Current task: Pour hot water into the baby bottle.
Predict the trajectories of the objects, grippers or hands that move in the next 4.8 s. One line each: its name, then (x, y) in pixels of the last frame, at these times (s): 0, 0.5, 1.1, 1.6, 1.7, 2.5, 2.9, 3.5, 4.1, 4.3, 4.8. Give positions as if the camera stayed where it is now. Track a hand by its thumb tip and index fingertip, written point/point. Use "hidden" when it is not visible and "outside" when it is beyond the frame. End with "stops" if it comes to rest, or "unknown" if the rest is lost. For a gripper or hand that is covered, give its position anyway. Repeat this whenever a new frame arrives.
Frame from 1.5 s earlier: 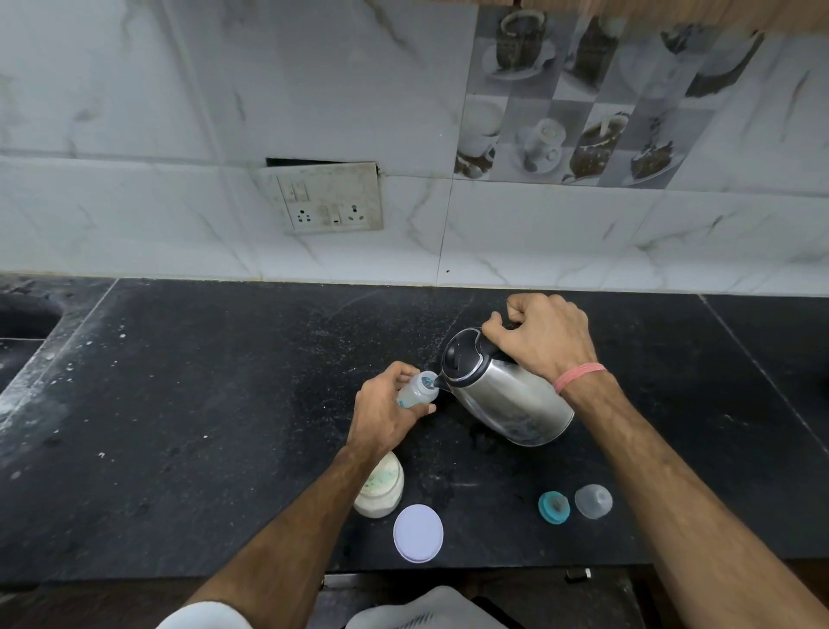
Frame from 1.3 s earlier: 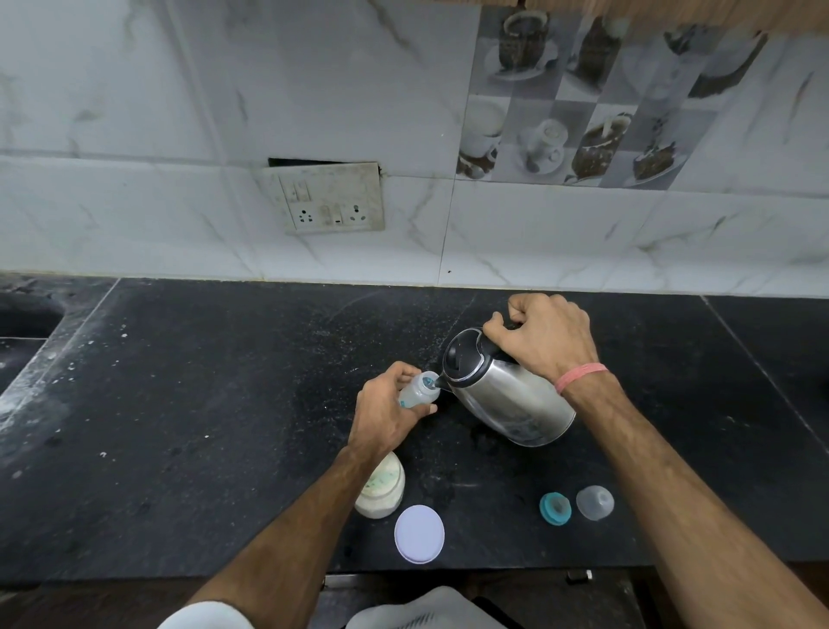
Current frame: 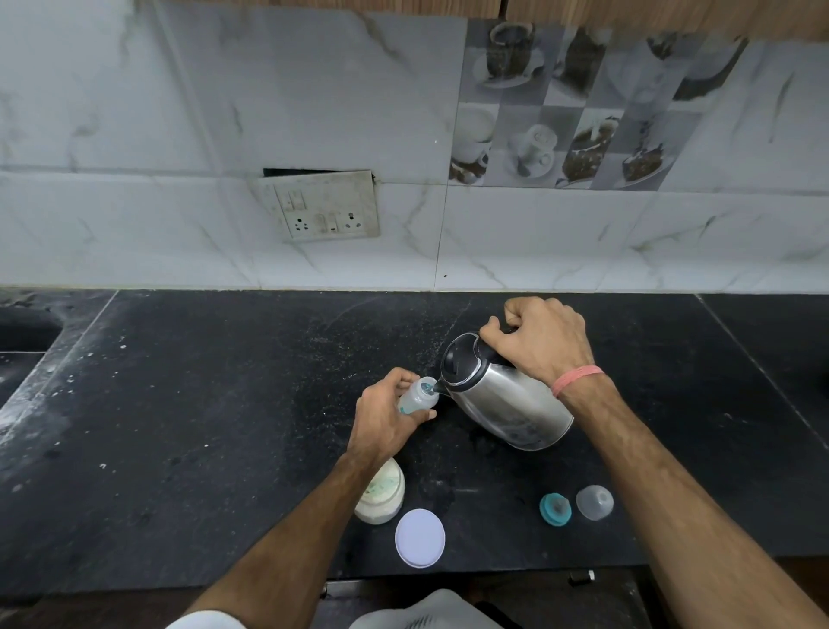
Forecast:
stainless steel electric kettle: (506, 396) (508, 394) (508, 394) (510, 395) (509, 395) (509, 395) (508, 393) (506, 394) (512, 395) (510, 388) (496, 380)
clear baby bottle: (417, 397) (418, 396) (419, 397) (420, 397) (419, 397) (420, 397) (420, 396) (420, 392) (439, 395) (443, 393) (437, 401)
left hand: (436, 418)/(419, 385) (436, 418)/(420, 385) (437, 418)/(420, 385) (437, 419)/(420, 387) (437, 419)/(421, 387) (437, 418)/(419, 385) (437, 418)/(419, 386) (438, 412)/(416, 380) (454, 406)/(430, 380) (458, 405)/(433, 380) (448, 409)/(429, 391)
right hand: (493, 322)/(527, 335) (494, 320)/(528, 334) (494, 321)/(528, 334) (495, 321)/(528, 335) (495, 321)/(528, 335) (493, 322)/(526, 336) (491, 320)/(524, 334) (509, 323)/(546, 338) (554, 339)/(589, 364) (563, 342)/(595, 365) (543, 337)/(574, 352)

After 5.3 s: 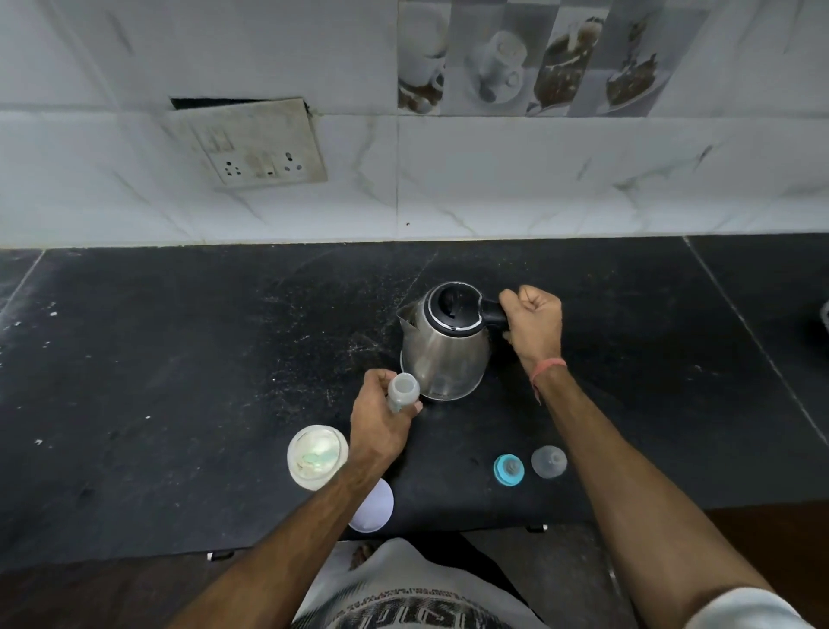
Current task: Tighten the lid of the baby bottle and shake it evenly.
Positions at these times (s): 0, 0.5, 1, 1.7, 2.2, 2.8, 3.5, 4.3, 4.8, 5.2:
clear baby bottle: (403, 394) (430, 422) (433, 435) (435, 437) stops
teal bottle ring with nipple: (509, 469) (509, 469) (509, 471) (468, 428) (439, 428) stops
left hand: (417, 404)/(395, 382) (446, 436)/(427, 406) (452, 449)/(430, 417) (455, 449)/(438, 417) (447, 445)/(436, 414) (444, 446)/(436, 416) (444, 448)/(435, 414) (445, 448)/(435, 415) (437, 449)/(433, 417) (434, 446)/(433, 418)
right hand: (501, 298)/(528, 314) (512, 390)/(535, 388) (502, 486)/(513, 453) (458, 447)/(465, 419) (440, 447)/(434, 406) (424, 448)/(453, 418) (442, 457)/(451, 410) (440, 452)/(448, 401) (426, 448)/(431, 408) (422, 447)/(438, 406)

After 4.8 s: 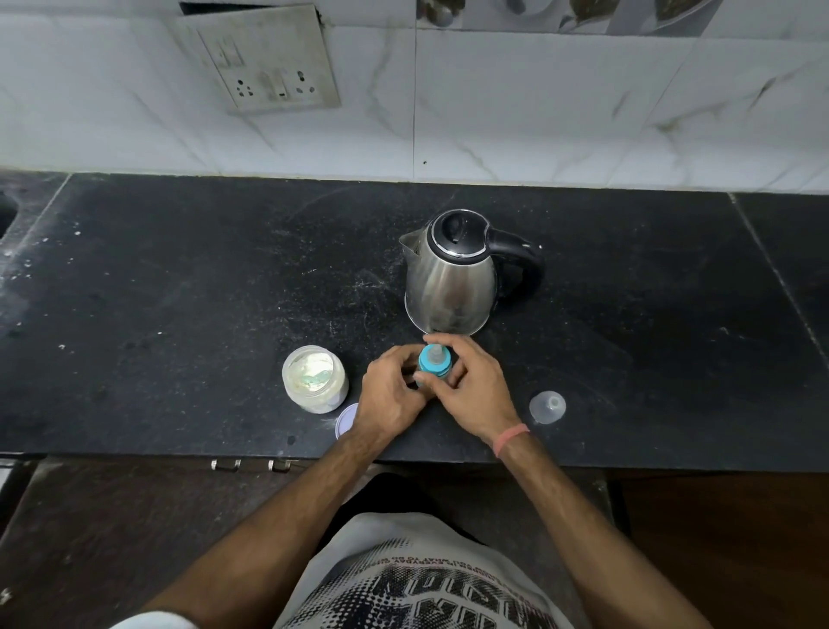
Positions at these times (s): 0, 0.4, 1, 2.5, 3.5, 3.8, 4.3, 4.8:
clear dome bottle cap: (548, 407) (548, 407) (548, 407) (527, 375) (433, 354) stops
left hand: (433, 383)/(431, 352) (430, 379)/(431, 352) (435, 380)/(430, 352) (451, 390)/(430, 351) (439, 377)/(433, 353) (435, 376)/(431, 352) (425, 383)/(427, 355) (436, 384)/(430, 354)
right hand: (419, 377)/(428, 339) (415, 375)/(435, 338) (419, 374)/(435, 337) (515, 378)/(524, 353) (425, 368)/(426, 333) (422, 366)/(430, 333) (417, 380)/(432, 332) (428, 382)/(439, 328)

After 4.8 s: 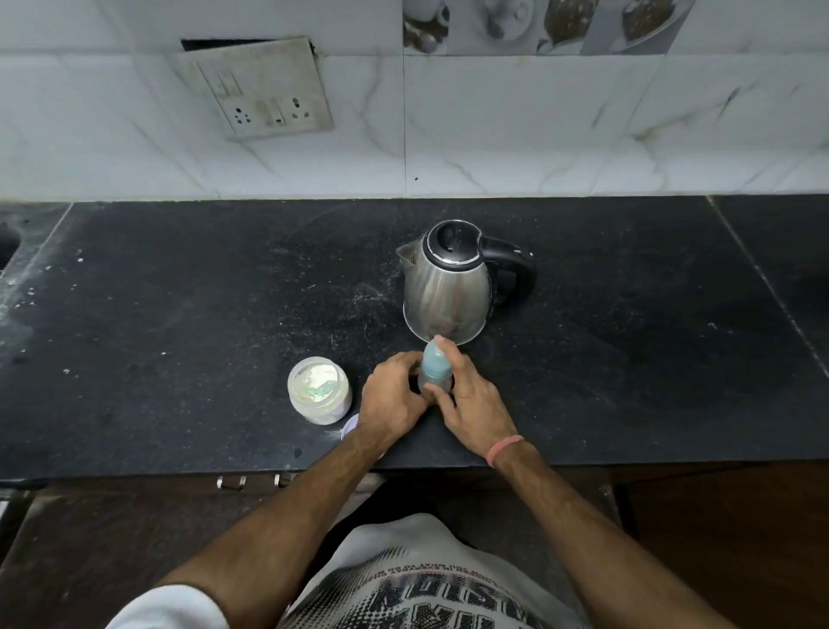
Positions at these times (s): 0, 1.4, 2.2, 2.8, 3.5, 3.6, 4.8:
clear baby bottle: (434, 381) (495, 368) (500, 365) (481, 390) (511, 356) (494, 377) (517, 356)
teal bottle ring with nipple: (437, 366) (534, 339) (547, 336) (515, 348) (560, 332) (528, 335) (565, 325)
clear dome bottle cap: (437, 357) (549, 329) (563, 328) (527, 334) (577, 323) (540, 322) (582, 315)
left hand: (438, 390)/(431, 361) (490, 435)/(448, 374) (490, 435)/(453, 372) (489, 441)/(460, 374) (489, 438)/(451, 372) stops
right hand: (430, 387)/(438, 334) (500, 364)/(570, 314) (507, 356)/(581, 310) (487, 380)/(547, 309) (516, 356)/(571, 307) (507, 361)/(552, 303) (527, 352)/(576, 301)

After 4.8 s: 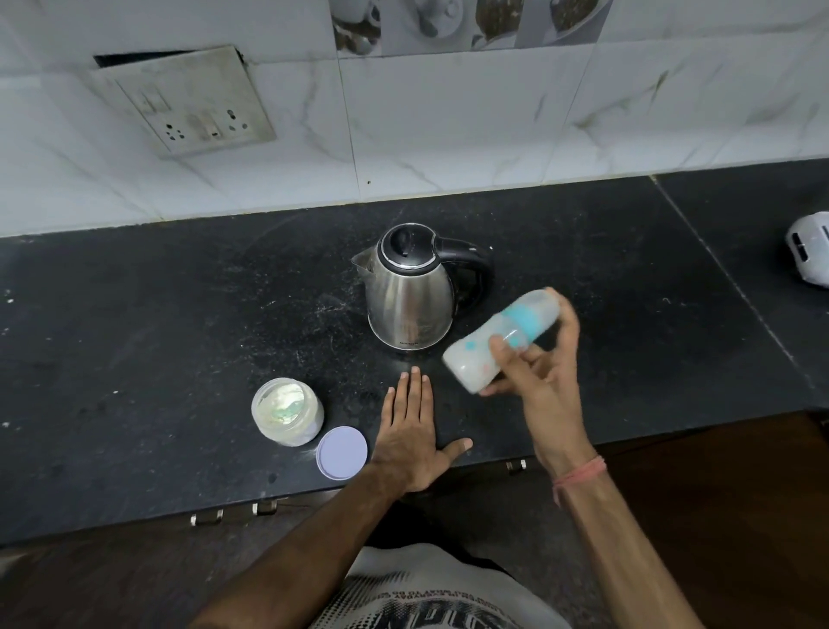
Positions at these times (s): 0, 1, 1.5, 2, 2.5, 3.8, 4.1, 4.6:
clear baby bottle: (481, 357) (462, 363) (458, 362) (466, 363) (477, 354) (439, 391) (448, 385) (452, 375)
teal bottle ring with nipple: (523, 320) (504, 327) (500, 332) (510, 330) (522, 328) (461, 347) (483, 346) (495, 338)
clear dome bottle cap: (538, 310) (518, 316) (514, 322) (524, 320) (537, 321) (469, 332) (496, 332) (508, 329)
right hand: (488, 352)/(532, 295) (468, 359)/(517, 299) (463, 359)/(512, 305) (471, 360)/(518, 303) (486, 351)/(531, 303) (448, 370)/(487, 302) (462, 370)/(512, 310) (467, 363)/(511, 313)

